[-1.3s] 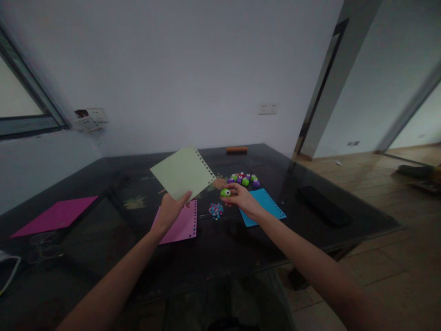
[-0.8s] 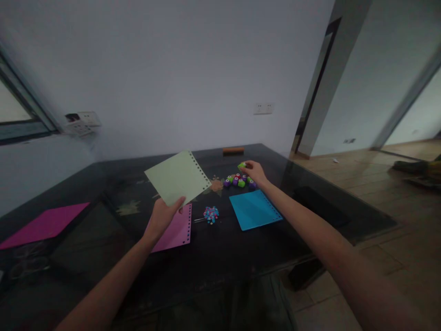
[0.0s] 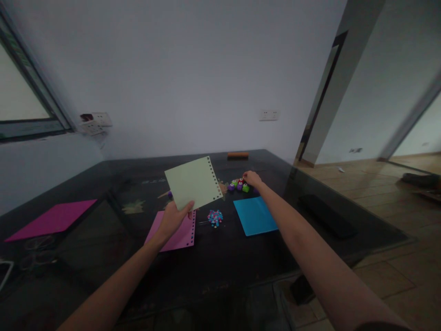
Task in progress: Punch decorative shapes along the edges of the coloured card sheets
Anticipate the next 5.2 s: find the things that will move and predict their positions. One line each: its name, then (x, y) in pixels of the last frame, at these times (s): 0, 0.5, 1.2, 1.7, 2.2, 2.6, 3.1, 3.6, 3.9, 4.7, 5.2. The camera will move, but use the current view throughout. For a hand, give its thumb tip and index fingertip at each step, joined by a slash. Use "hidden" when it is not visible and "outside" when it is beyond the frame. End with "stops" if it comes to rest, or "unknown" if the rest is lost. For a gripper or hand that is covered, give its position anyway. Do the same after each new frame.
pale green card sheet: (194, 184) (198, 188) (212, 196) (226, 195) (262, 203) (259, 211) (259, 212) (260, 214) stops
left hand: (194, 203)/(189, 215) (196, 203)/(196, 204) (201, 206)/(202, 209) (204, 203)/(204, 200) (239, 224)/(244, 220) (240, 234)/(246, 223) (241, 237)/(246, 224) (242, 237)/(246, 226) (242, 237)/(246, 227) (234, 218)/(238, 212) (238, 220)/(241, 214)
right hand: (241, 178)/(243, 175) (245, 173)/(243, 173) (228, 194)/(233, 195) (241, 190)/(243, 193) (271, 201)/(272, 199) (269, 206)/(269, 204) (268, 206)/(269, 205) (269, 206)/(269, 204) (270, 206)/(270, 202) stops

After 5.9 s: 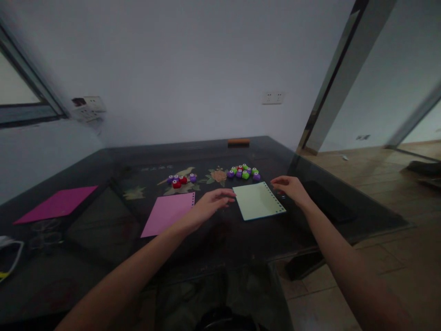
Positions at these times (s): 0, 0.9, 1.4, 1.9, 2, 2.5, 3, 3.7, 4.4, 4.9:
light pink card sheet: (170, 212) (170, 212) (170, 212) (171, 212) (170, 212) (172, 202) (205, 180) (214, 183) stops
left hand: (228, 200)/(234, 195) (168, 208)/(168, 197) (168, 209)/(168, 196) (169, 208)/(169, 196) (168, 208)/(168, 196) (163, 191)/(160, 181) (194, 182)/(194, 190) (205, 190)/(201, 197) stops
right hand: (272, 185)/(271, 184) (187, 202)/(191, 195) (189, 203)/(192, 193) (191, 199)/(193, 198) (190, 198)/(193, 198) (192, 189)/(193, 193) (223, 172)/(224, 177) (230, 180)/(232, 185) (226, 191)/(229, 192) (225, 191)/(230, 193)

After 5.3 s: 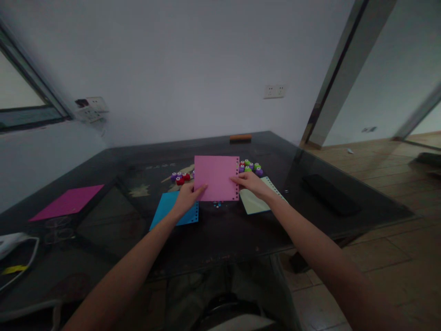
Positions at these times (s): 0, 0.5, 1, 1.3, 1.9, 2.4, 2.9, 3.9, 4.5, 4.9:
light pink card sheet: (216, 178) (215, 176) (216, 176) (216, 177) (217, 177) (217, 177) (221, 172) stops
red craft punch: (181, 180) (181, 180) (181, 180) (181, 180) (181, 180) (181, 180) (181, 180) (174, 183) (170, 183) (170, 183)
left hand: (207, 185)/(206, 192) (205, 183)/(204, 191) (207, 184)/(205, 191) (207, 185)/(206, 191) (207, 185)/(205, 192) (205, 183)/(204, 190) (167, 171)/(173, 174) (179, 185)/(175, 179) (177, 185)/(169, 184) (174, 185)/(169, 184)
right hand: (230, 178)/(234, 185) (237, 167)/(235, 178) (230, 179)/(233, 185) (230, 181)/(232, 186) (229, 184)/(231, 187) (228, 184)/(231, 187) (231, 180)/(233, 183) stops

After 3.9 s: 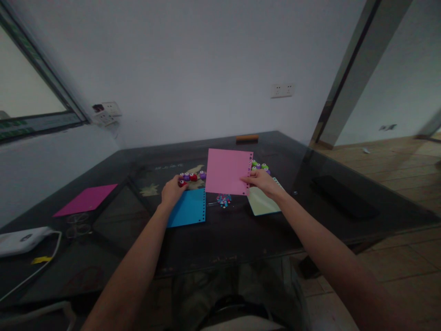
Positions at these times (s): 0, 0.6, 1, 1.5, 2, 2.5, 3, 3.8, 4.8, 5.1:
light pink card sheet: (229, 172) (230, 170) (229, 171) (230, 170) (230, 172) (229, 171) (229, 170) (230, 164) (229, 162) (229, 160)
purple craft punch: (187, 177) (187, 177) (187, 177) (187, 177) (187, 177) (187, 177) (186, 173) (185, 166) (225, 193) (228, 196)
right hand: (239, 179)/(241, 182) (240, 179)/(242, 181) (240, 179)/(242, 181) (240, 178)/(243, 181) (240, 179)/(241, 181) (240, 178)/(241, 181) (239, 175)/(242, 180) (243, 170)/(243, 174) (239, 172)/(240, 175) (240, 172)/(239, 174)

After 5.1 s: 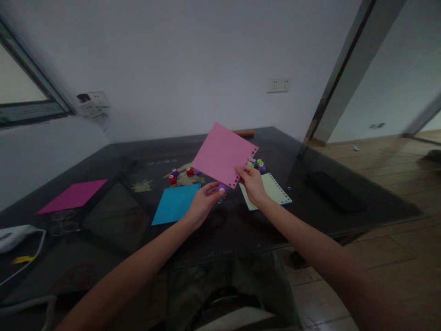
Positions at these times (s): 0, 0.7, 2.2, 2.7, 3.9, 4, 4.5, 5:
right hand: (235, 166)/(234, 169) (232, 169)/(230, 171) (223, 179)/(225, 180) stops

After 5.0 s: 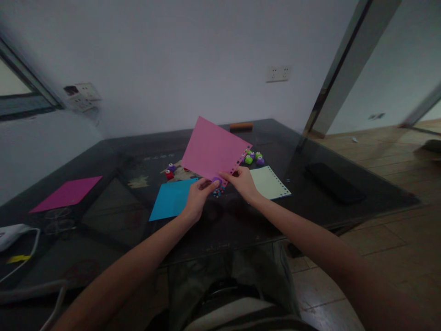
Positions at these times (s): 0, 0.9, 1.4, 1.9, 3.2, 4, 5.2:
light pink card sheet: (215, 150) (216, 152) (217, 153) (220, 151) (222, 150) (218, 155) (273, 127)
purple craft punch: (216, 181) (217, 180) (218, 182) (218, 184) (213, 186) (215, 187) (230, 159)
left hand: (220, 182)/(220, 178) (221, 181)/(221, 179) (221, 181)/(221, 180) (222, 187)/(218, 181) (218, 192)/(220, 179) (219, 192)/(221, 179) (234, 159)/(230, 163)
right hand: (219, 173)/(221, 175) (219, 174)/(223, 177) (220, 174)/(223, 176) (223, 172)/(226, 174) (224, 169)/(226, 170) (226, 168)/(225, 169) (275, 144)/(276, 145)

